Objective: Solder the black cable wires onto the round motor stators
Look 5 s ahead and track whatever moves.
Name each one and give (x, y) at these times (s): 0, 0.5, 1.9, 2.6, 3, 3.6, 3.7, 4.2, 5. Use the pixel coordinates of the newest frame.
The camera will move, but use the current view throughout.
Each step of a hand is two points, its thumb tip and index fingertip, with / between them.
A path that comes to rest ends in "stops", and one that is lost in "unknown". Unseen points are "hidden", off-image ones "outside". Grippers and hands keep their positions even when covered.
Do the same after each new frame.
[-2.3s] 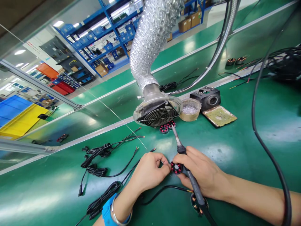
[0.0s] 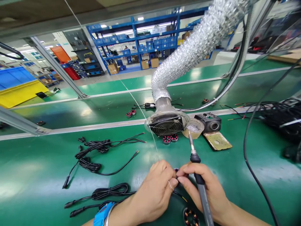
soldering iron: (200, 182) (188, 176) (187, 178) (215, 187) (213, 187) (209, 194) (209, 193) (209, 186) (183, 177)
round stator with red coils: (177, 171) hidden (174, 174) (177, 176) (177, 176) (177, 176) (177, 176) (177, 176) (171, 176)
bundled black cable: (111, 191) (106, 197) (109, 189) (111, 188) (112, 188) (113, 187) (113, 187) (111, 188) (104, 195)
solder wire: (143, 114) (129, 112) (129, 121) (130, 125) (131, 125) (131, 125) (131, 125) (130, 124) (129, 120)
left hand: (175, 179)/(176, 187) (165, 167)/(166, 176) (169, 167)/(166, 174) (166, 168)/(166, 174) (166, 168)/(167, 175) (167, 168)/(167, 175) (167, 168)/(167, 175) (167, 168)/(167, 175) (169, 172)/(169, 177)
right hand: (183, 178)/(184, 173) (172, 172)/(174, 166) (177, 168)/(172, 166) (201, 183)/(193, 174) (200, 183)/(191, 175) (199, 190)/(187, 180) (199, 190)/(187, 179) (194, 180)/(185, 169) (174, 177)/(169, 172)

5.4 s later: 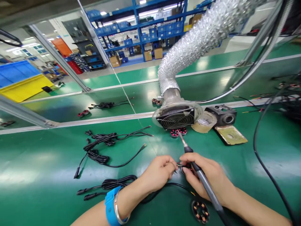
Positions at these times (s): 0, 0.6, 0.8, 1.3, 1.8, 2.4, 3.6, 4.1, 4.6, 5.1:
soldering iron: (198, 173) (199, 174) (219, 182) (232, 189) (231, 193) (233, 189) (199, 181) (199, 183) (198, 177) (205, 180)
left hand: (176, 165)/(177, 170) (175, 164)/(175, 170) (176, 163)/(175, 171) (175, 164)/(176, 171) (175, 165)/(176, 172) (176, 165)/(176, 172) (179, 164)/(176, 175) (181, 166)/(177, 177) (180, 166)/(173, 174) (178, 164)/(172, 172)
right hand: (187, 168)/(181, 163) (190, 168)/(182, 162) (203, 175)/(193, 160) (217, 183)/(208, 176) (216, 187)/(205, 180) (218, 184)/(208, 172) (187, 173)/(178, 166) (188, 174)/(181, 170) (189, 172)/(182, 166) (194, 172)/(184, 163)

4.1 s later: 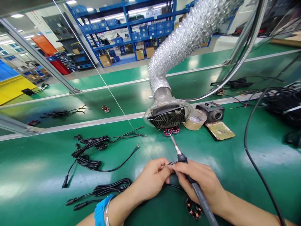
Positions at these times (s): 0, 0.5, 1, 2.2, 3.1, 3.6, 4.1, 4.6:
soldering iron: (191, 180) (190, 175) (197, 177) (218, 186) (223, 179) (218, 169) (188, 169) (190, 166)
solder wire: (125, 114) (125, 115) (123, 116) (126, 122) (124, 118) (124, 116) (125, 114) (125, 113)
left hand: (174, 165)/(171, 176) (173, 165)/(167, 173) (171, 163)/(166, 172) (172, 164)/(166, 172) (172, 163)/(166, 172) (165, 163)/(165, 167) (167, 169)/(166, 173) (173, 165)/(172, 172)
right hand: (181, 172)/(173, 169) (182, 171)/(174, 165) (186, 170)/(176, 162) (204, 182)/(194, 175) (210, 173)/(201, 165) (200, 157)/(197, 152) (181, 167)/(173, 162) (180, 168)/(173, 160)

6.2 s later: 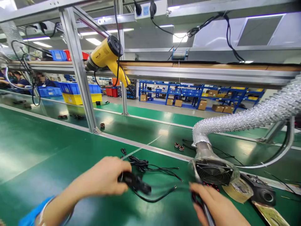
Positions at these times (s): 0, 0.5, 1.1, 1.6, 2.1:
soldering iron: (202, 206) (162, 134) (187, 136) (216, 166) (271, 222)
bundled black cable: (132, 180) (143, 124) (146, 122) stops
solder wire: (143, 147) (132, 125) (142, 126) (170, 129) (180, 134)
round stator with red coils: (177, 146) (177, 146) (177, 146) (183, 142) (217, 146)
round stator with copper coils: (182, 149) (182, 149) (182, 149) (175, 144) (192, 143)
left hand: (123, 184)/(126, 178) (127, 142)/(129, 135) (139, 135)/(139, 140) (170, 145)/(169, 140) (177, 145)/(171, 145)
right hand: (197, 203)/(187, 189) (159, 135)/(160, 132) (183, 135)/(181, 129) unknown

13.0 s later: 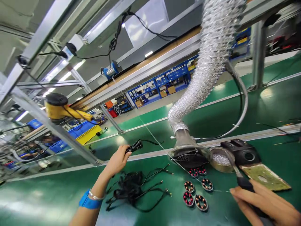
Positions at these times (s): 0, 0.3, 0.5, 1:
soldering iron: hidden (250, 211) (248, 219) outside
solder wire: hidden (169, 163) (165, 161) (155, 166)
bundled black cable: (135, 147) (129, 206) (133, 208) (129, 215)
left hand: (130, 152)/(131, 149) (120, 209)/(126, 199) (127, 216)/(136, 200) (189, 218)/(192, 211)

